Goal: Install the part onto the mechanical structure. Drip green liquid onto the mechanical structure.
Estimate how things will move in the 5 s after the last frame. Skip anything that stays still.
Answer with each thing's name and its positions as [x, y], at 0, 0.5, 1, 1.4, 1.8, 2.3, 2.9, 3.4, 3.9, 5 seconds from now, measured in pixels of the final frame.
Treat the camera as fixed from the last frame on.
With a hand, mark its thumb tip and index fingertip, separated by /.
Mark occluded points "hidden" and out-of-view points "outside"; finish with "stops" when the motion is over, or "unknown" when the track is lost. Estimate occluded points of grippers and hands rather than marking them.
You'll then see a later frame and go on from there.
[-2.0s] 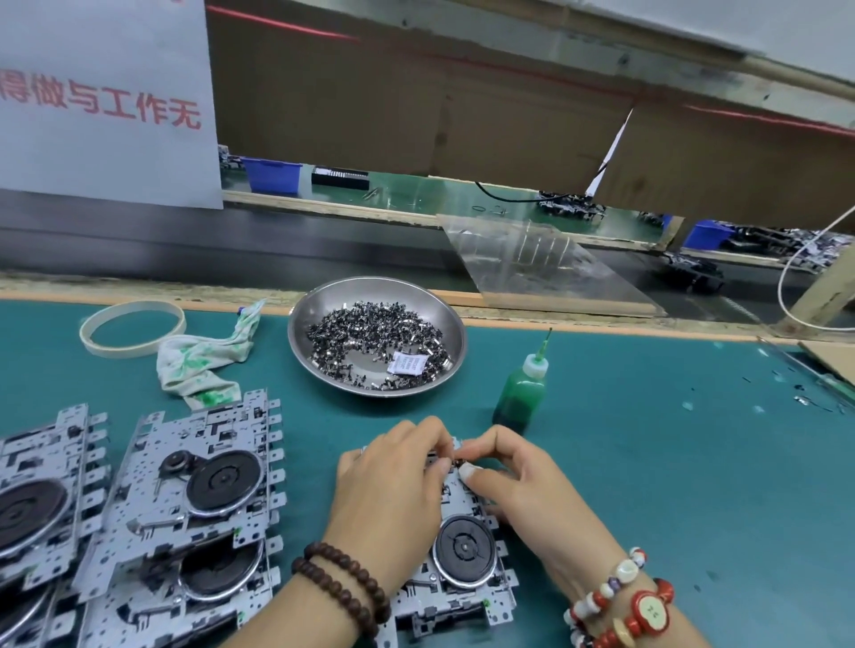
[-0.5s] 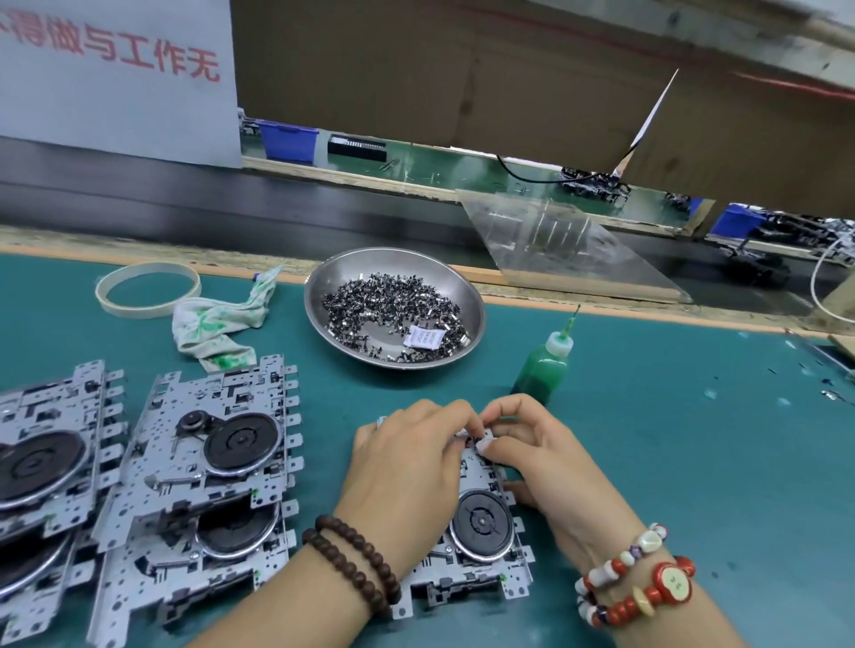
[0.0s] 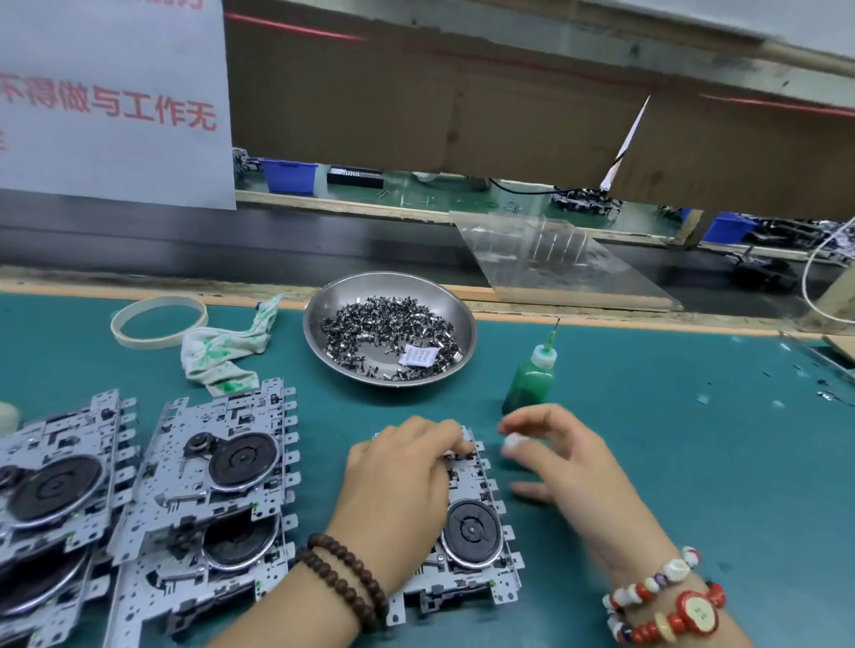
green squeeze bottle: [532, 383] [529, 381] [600, 394] [602, 419] [604, 424] [594, 428] stops
metal cassette mechanism with black flywheel: [454, 532] [454, 529] [449, 528] [489, 560] [503, 547] stops
left hand: [441, 444]/[483, 459] [441, 425]/[466, 423] [419, 415]/[429, 399] [459, 446]/[454, 479] [451, 453]/[442, 488] [449, 448]/[451, 483] [450, 448]/[441, 484] stops
right hand: [499, 436]/[501, 427] [506, 397]/[511, 385] [609, 402]/[605, 388] [605, 400]/[596, 403] [608, 408]/[592, 414] [586, 404]/[581, 414] [588, 404]/[578, 415] [587, 402]/[580, 413] [590, 403]/[587, 411] [585, 402]/[578, 414]

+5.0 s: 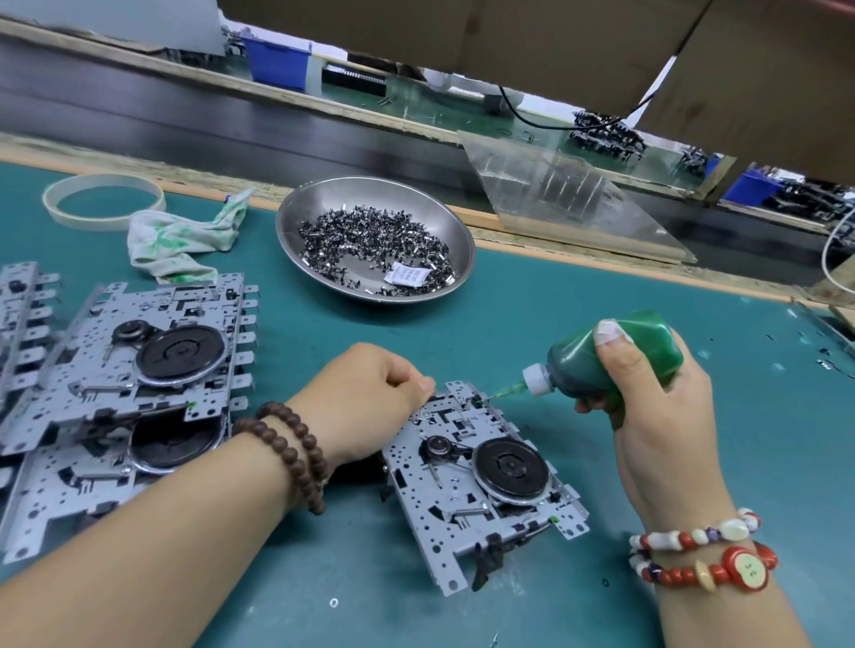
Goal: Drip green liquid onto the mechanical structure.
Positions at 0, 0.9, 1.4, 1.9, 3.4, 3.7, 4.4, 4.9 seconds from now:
green squeeze bottle: [603, 359] [618, 355] [557, 381] [537, 392] [536, 393] [538, 391] [573, 346] [538, 350]
metal cassette mechanism with black flywheel: [481, 477] [473, 484] [472, 487] [472, 486] [471, 486] [471, 486] [473, 443] [484, 444]
left hand: [432, 375]/[416, 409] [437, 371]/[433, 404] [444, 369]/[443, 400] [449, 368]/[446, 394] [447, 368]/[446, 396] [448, 369]/[445, 399] [425, 340]/[439, 365] [436, 340]/[457, 356]
right hand: [596, 331]/[586, 343] [622, 329]/[615, 341] [556, 349]/[546, 375] [533, 361]/[533, 383] [532, 367]/[528, 383] [532, 363]/[529, 382] [593, 349]/[546, 326] [498, 385]/[513, 337]

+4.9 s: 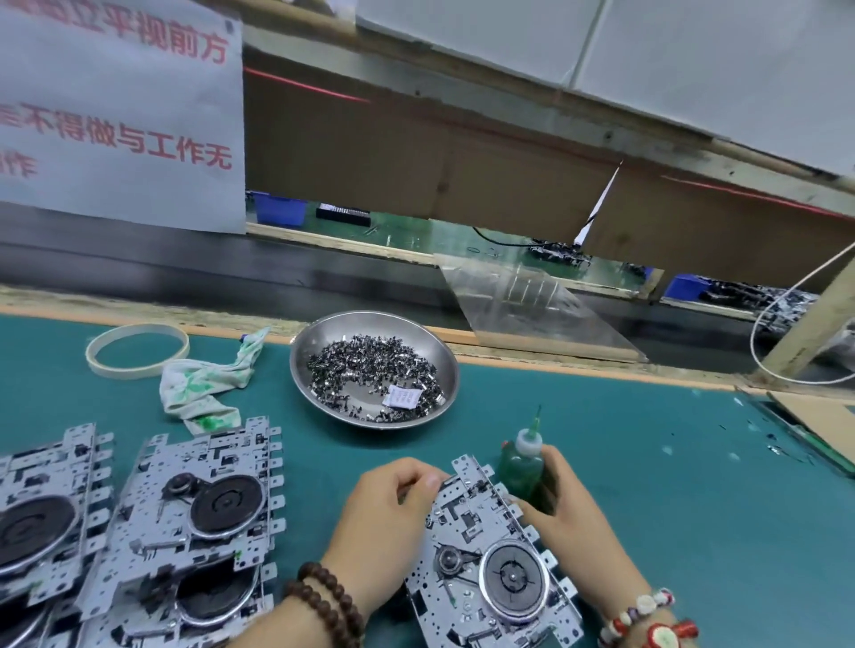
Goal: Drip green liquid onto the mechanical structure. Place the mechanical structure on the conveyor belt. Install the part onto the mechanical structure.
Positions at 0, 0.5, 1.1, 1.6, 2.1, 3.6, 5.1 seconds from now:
metal cassette mechanism with black flywheel: [485, 568] [494, 575] [719, 477] [566, 311] [538, 319] stops
metal cassette mechanism with black flywheel: [194, 504] [194, 504] [194, 504] [194, 504] [194, 504] [243, 479] [421, 548]
left hand: [434, 464]/[453, 477] [447, 465]/[469, 479] [430, 454]/[467, 450] [443, 433]/[458, 422] [443, 475]/[456, 424] [229, 607]/[292, 400] [452, 511]/[462, 467]
right hand: [490, 499]/[499, 453] [537, 544]/[511, 549] [819, 497]/[713, 486] [585, 306]/[575, 308] [552, 304]/[563, 312] [392, 421]/[363, 400] [378, 389]/[376, 391]

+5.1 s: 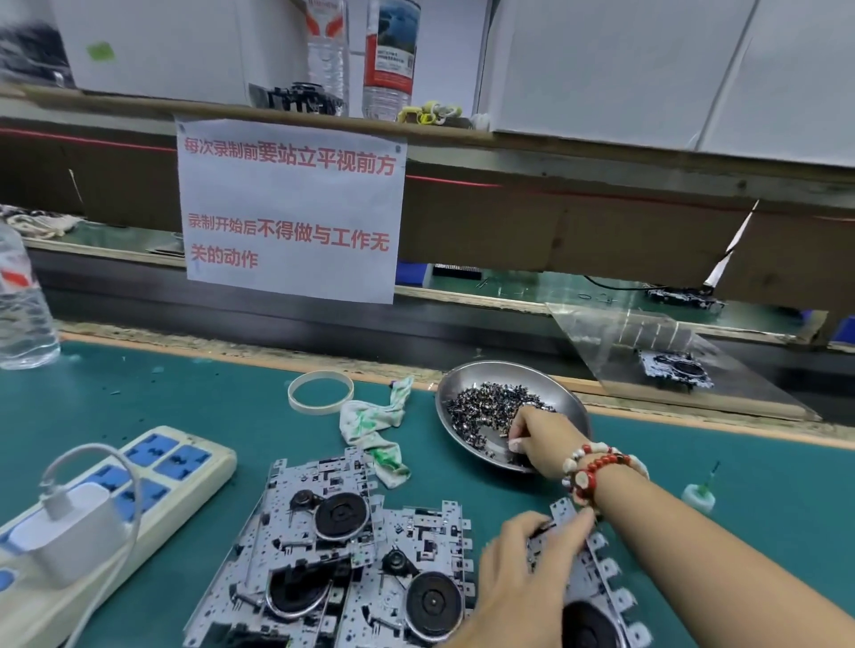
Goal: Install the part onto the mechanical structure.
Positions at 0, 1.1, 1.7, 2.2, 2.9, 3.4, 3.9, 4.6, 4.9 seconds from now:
metal cassette mechanism with black flywheel: [574, 595] [513, 600] [530, 606] [534, 617] [541, 623] stops
small black and metal part: hidden [552, 501] [562, 528] [552, 538] [550, 539] [547, 538] [550, 539] [554, 540] hidden
left hand: [614, 557]/[622, 514] outside/[543, 495] outside/[544, 487] [537, 514]/[548, 511] [540, 512]/[549, 520] [542, 510]/[547, 520] [546, 518]/[544, 532] [548, 519]/[559, 523] [539, 527]/[567, 534]
right hand: [512, 435]/[512, 437] [553, 506]/[547, 504] [559, 536]/[561, 535] [550, 540]/[552, 545] [551, 539]/[553, 547] [547, 539]/[549, 542] [548, 541]/[545, 537] [551, 549]/[551, 533] [554, 550]/[555, 528]

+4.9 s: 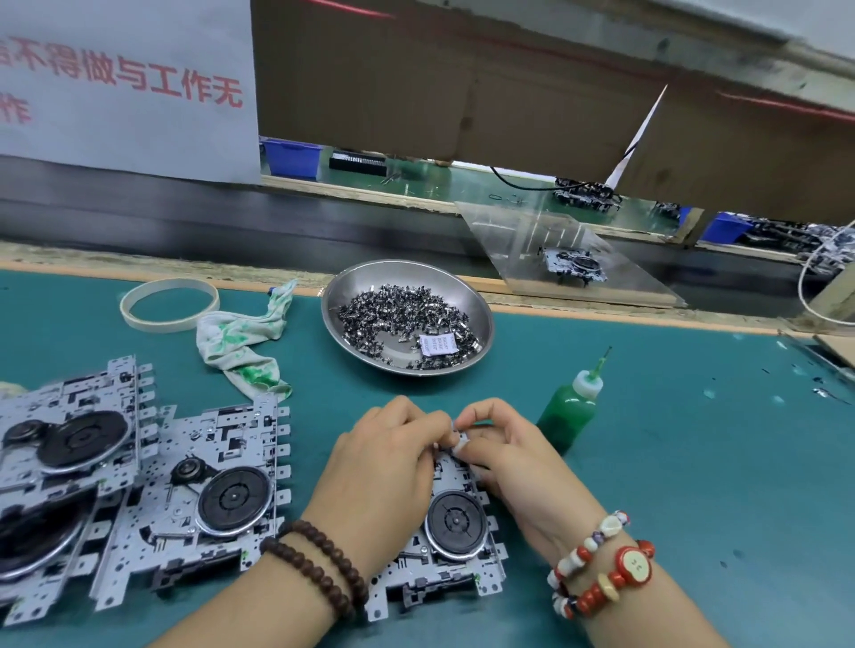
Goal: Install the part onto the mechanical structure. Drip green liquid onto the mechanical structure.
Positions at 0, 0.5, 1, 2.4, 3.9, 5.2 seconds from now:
green squeeze bottle: [568, 415] [568, 415] [555, 401] [572, 419] stops
metal cassette mechanism with black flywheel: [437, 518] [434, 516] [443, 515] [466, 524] stops
left hand: [434, 429]/[463, 433] [424, 425]/[464, 434] [422, 409]/[433, 406] [431, 426]/[430, 456] stops
right hand: [450, 449]/[452, 428] [578, 433]/[612, 416] [538, 398]/[528, 381] [582, 409]/[558, 402] [575, 408]/[557, 402] [577, 404]/[563, 404]

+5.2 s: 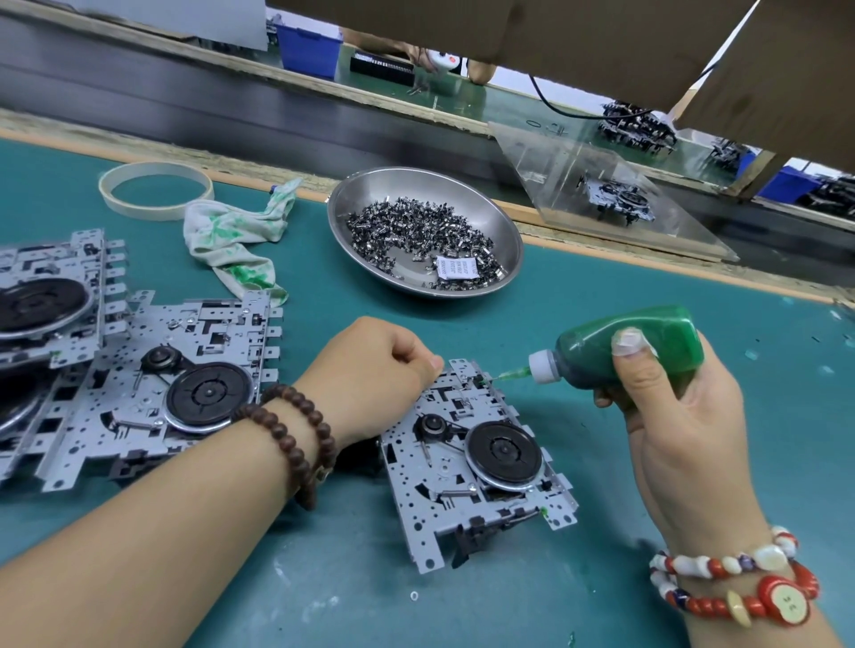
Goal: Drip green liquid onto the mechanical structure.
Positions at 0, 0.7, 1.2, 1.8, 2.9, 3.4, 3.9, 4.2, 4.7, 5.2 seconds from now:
green squeeze bottle: [619, 350] [620, 350] [618, 351] [622, 351] [553, 380] [556, 380] [554, 382] [581, 369] [607, 343] [571, 366]
metal cassette mechanism with black flywheel: [472, 456] [470, 455] [469, 455] [469, 455] [473, 460] [473, 460] [472, 462] [473, 460] [473, 463] [501, 428]
left hand: [445, 350]/[436, 382] [443, 351]/[438, 384] [443, 352]/[438, 383] [445, 350]/[440, 380] [452, 342]/[446, 373] [451, 342]/[445, 375] [451, 340]/[448, 371] [450, 341]/[443, 374] [455, 339]/[461, 364] [486, 280]/[494, 313]
right hand: [628, 334]/[602, 338] [637, 335]/[607, 336] [635, 333]/[598, 335] [638, 329]/[594, 334] [557, 363]/[521, 378] [560, 366]/[524, 381] [558, 361]/[524, 379] [579, 343]/[551, 350] [635, 333]/[557, 326] [537, 402]/[571, 336]

